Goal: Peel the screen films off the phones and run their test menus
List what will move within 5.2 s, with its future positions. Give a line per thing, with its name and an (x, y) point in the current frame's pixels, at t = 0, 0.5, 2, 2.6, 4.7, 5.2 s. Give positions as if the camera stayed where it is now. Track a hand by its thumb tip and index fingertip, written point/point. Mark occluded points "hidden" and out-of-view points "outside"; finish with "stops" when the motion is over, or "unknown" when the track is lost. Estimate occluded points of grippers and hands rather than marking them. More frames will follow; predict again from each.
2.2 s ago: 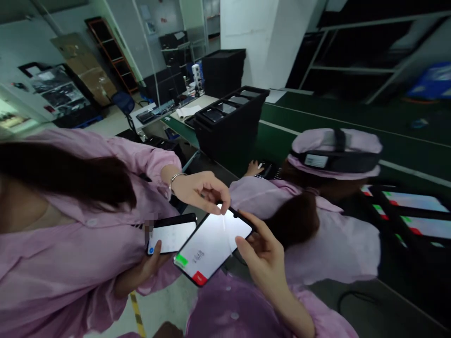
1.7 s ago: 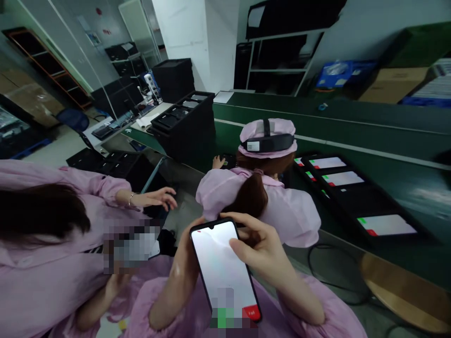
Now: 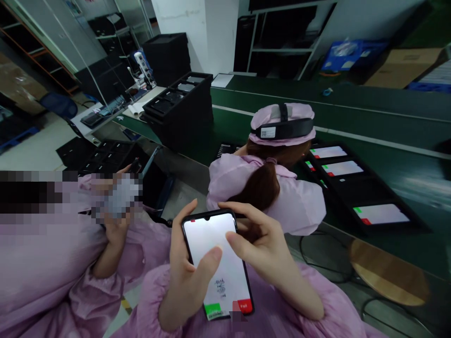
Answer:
black smartphone: (218, 265) (218, 264) outside outside hidden hidden
left hand: (219, 239)/(188, 203) (217, 234)/(190, 201) outside outside/(402, 261) unknown
right hand: (223, 233)/(213, 206) (221, 230)/(212, 204) outside outside/(436, 264) unknown

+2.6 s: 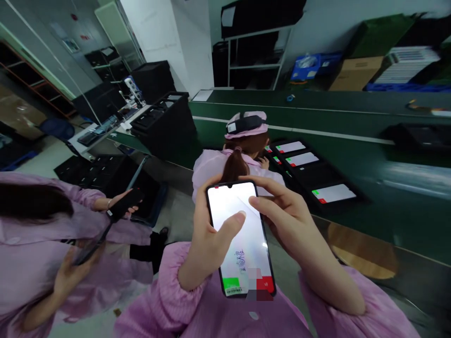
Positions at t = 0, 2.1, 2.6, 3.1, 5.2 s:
black smartphone: (241, 239) outside hidden hidden outside

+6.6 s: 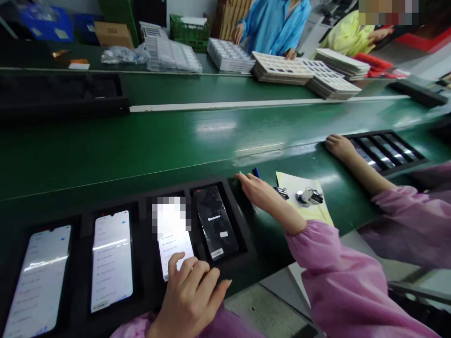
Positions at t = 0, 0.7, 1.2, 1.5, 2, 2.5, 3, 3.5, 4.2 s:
white pen: (258, 205) (274, 242) (273, 245) (274, 247) (276, 248) (279, 246) stops
left hand: (222, 274)/(219, 274) (230, 275)/(226, 259) stops
right hand: (241, 178)/(238, 179) (226, 222)/(243, 238) (227, 222)/(242, 240) (228, 223)/(242, 239) (228, 224)/(243, 240) (229, 223)/(244, 238) stops

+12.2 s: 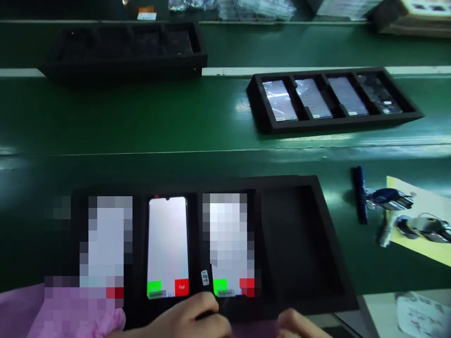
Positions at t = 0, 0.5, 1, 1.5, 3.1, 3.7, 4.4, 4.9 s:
black foam phone tray: (201, 249) (201, 249) (207, 247) (214, 245) stops
clear screen film: (231, 246) (217, 261) (164, 243) (124, 229) (241, 241) stops
clear screen film: (168, 247) (168, 247) (168, 247) (168, 247) (168, 247) (116, 228) (106, 241) (105, 261)
tinted film sheet with white label: hidden hidden (226, 199) (245, 190) hidden (181, 189) (173, 205) (172, 200)
left hand: (224, 333)/outside (177, 240)/(194, 254) unknown

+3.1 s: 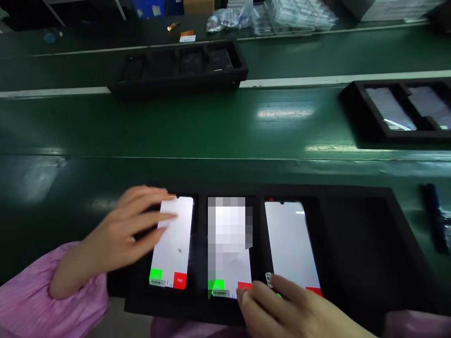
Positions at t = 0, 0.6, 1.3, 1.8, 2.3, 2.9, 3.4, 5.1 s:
clear screen film: (230, 248) (167, 226) (163, 238) (163, 254) (168, 247) (153, 268) (153, 273) hidden
tinted film sheet with white label: hidden (240, 194) (238, 209) (236, 204) (237, 195) (233, 195) (224, 217) hidden
left hand: (160, 221)/(172, 220) (164, 202)/(163, 198) (164, 207)/(163, 208) (140, 241)/(148, 239) (143, 233)/(151, 230) (144, 234)/(146, 226) (142, 244)/(142, 231) unknown

